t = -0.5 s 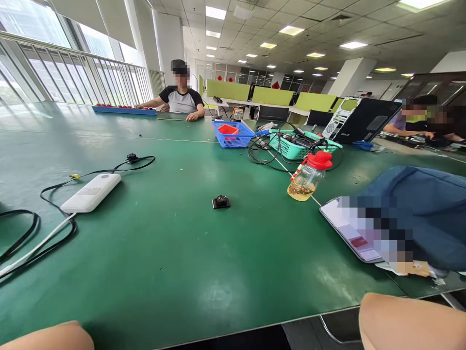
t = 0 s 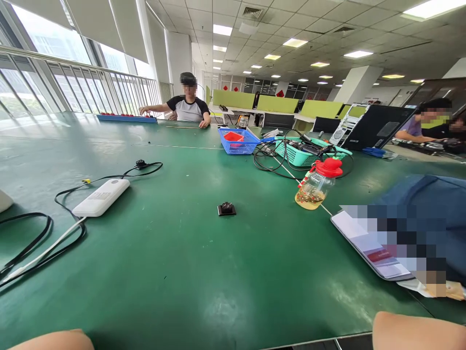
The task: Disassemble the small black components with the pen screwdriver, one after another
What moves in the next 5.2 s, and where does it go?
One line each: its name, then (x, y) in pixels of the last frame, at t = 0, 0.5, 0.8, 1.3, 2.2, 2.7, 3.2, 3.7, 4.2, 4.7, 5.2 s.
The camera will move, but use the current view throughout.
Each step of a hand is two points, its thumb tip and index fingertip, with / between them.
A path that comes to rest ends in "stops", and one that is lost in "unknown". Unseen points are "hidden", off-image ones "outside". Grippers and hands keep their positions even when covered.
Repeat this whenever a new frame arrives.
pen screwdriver: hidden hidden (249, 203) (241, 221) (235, 229) (234, 227) (234, 229) (233, 227) (237, 223) (241, 202) (246, 200)
small black round insert: hidden hidden hidden hidden hidden hidden hidden hidden hidden (229, 196) (235, 188)

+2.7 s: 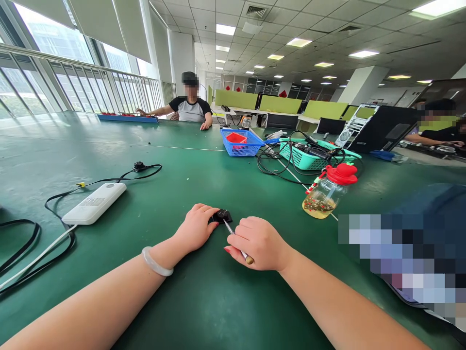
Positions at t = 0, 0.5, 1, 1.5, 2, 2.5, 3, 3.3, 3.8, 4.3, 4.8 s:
pen screwdriver: (237, 241) (237, 243) (237, 241) (241, 237) (246, 213) (251, 210) (251, 213) (248, 215) (241, 229) (241, 233) (247, 219)
small black round insert: hidden hidden hidden hidden (232, 206) (239, 197) stops
right hand: (228, 244)/(238, 247) (227, 244)/(239, 249) (226, 245)/(239, 248) (229, 240)/(240, 244) (239, 215)/(238, 217) (250, 204)/(249, 211) (249, 207)/(249, 216) (243, 211)/(245, 220) (239, 228)/(237, 232) (239, 233)/(236, 237) (246, 219)/(244, 224)

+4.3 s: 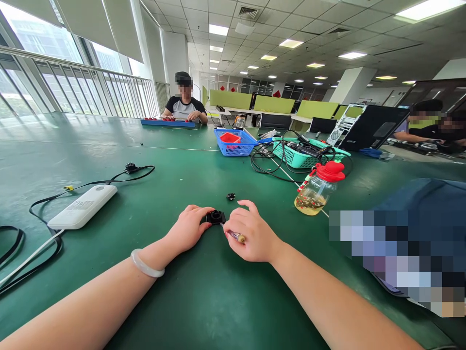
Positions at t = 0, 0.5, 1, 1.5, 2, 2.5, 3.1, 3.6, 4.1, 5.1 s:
pen screwdriver: (233, 232) (239, 218) (241, 214) (246, 213) (244, 212) (253, 196) (243, 203) (249, 201) (247, 203) (247, 204)
small black square component: (215, 218) (216, 217) (215, 221) (215, 220) (215, 219) (215, 220) (209, 218) (215, 226) (209, 233) (64, 242)
left hand: (209, 222)/(215, 211) (209, 222)/(216, 212) (213, 226)/(217, 211) (213, 225)/(217, 211) (213, 216)/(217, 203) (203, 215)/(204, 210) (213, 222)/(214, 216) (220, 235)/(227, 224) (211, 235)/(219, 231) (57, 242)/(76, 231)
right hand: (231, 232)/(228, 237) (238, 218)/(236, 223) (239, 210)/(240, 218) (245, 209)/(243, 219) (244, 208)/(241, 214) (251, 196)/(249, 197) (244, 204)/(240, 203) (258, 198)/(253, 199) (253, 200)/(249, 201) (253, 201)/(249, 201)

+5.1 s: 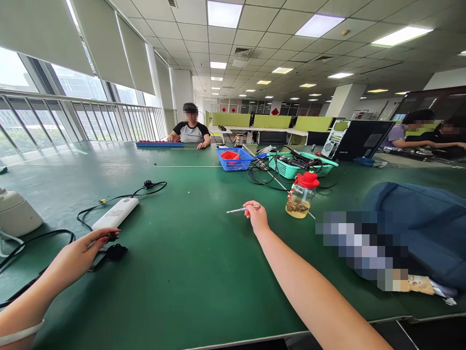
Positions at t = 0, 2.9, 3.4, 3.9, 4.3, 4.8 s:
pen screwdriver: (242, 209) (240, 211) (240, 211) (239, 211) (236, 212) (232, 226)
small black square component: (115, 253) hidden hidden (116, 253) (215, 225) (217, 221)
right hand: (247, 206)/(244, 207) (244, 207)/(242, 208) (244, 207)/(241, 209) (242, 206)/(240, 209) (235, 212)/(233, 215) (225, 229)/(230, 232)

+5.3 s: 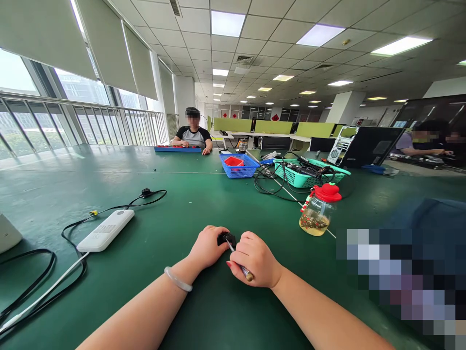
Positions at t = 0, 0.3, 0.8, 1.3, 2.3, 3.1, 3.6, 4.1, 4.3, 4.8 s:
pen screwdriver: (240, 262) (240, 263) (235, 265) (237, 254) (239, 262) (238, 261) (237, 258) (237, 248) (242, 240) (245, 226)
left hand: (226, 243)/(230, 235) (226, 242)/(229, 232) (223, 239)/(227, 230) (224, 240)/(227, 231) (223, 241)/(228, 231) (223, 240)/(228, 230) (222, 240)/(227, 229) stops
right hand: (232, 259)/(237, 267) (230, 262)/(237, 269) (227, 266)/(232, 270) (230, 253)/(235, 260) (230, 259)/(235, 265) (229, 259)/(234, 264) (228, 257)/(233, 262) (232, 248)/(233, 253) (235, 241)/(237, 246) (248, 225)/(242, 226)

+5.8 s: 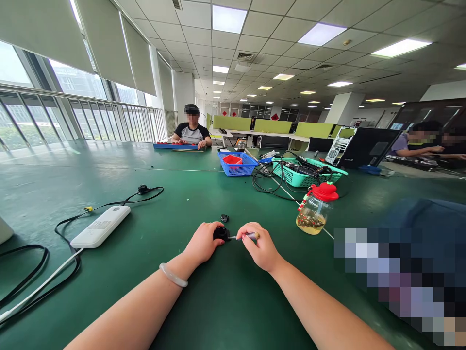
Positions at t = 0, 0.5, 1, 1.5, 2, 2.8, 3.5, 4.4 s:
pen screwdriver: (242, 237) (240, 239) (238, 235) (240, 224) (239, 223) (251, 220) (251, 225) (250, 226)
small black square component: (221, 234) (222, 235) (223, 232) (221, 232) (222, 234) (221, 233) (172, 261) (54, 297)
left hand: (221, 241)/(224, 227) (222, 240)/(224, 228) (223, 237)/(226, 226) (208, 227)/(215, 220) (227, 239)/(229, 228) (224, 237)/(227, 228) (176, 264)/(178, 259) (55, 274)/(68, 265)
right hand: (244, 234)/(239, 242) (240, 239)/(235, 245) (239, 234)/(234, 239) (243, 227)/(239, 223) (241, 228)/(236, 222) (258, 215)/(251, 218) (259, 215)/(251, 222) (257, 215)/(251, 223)

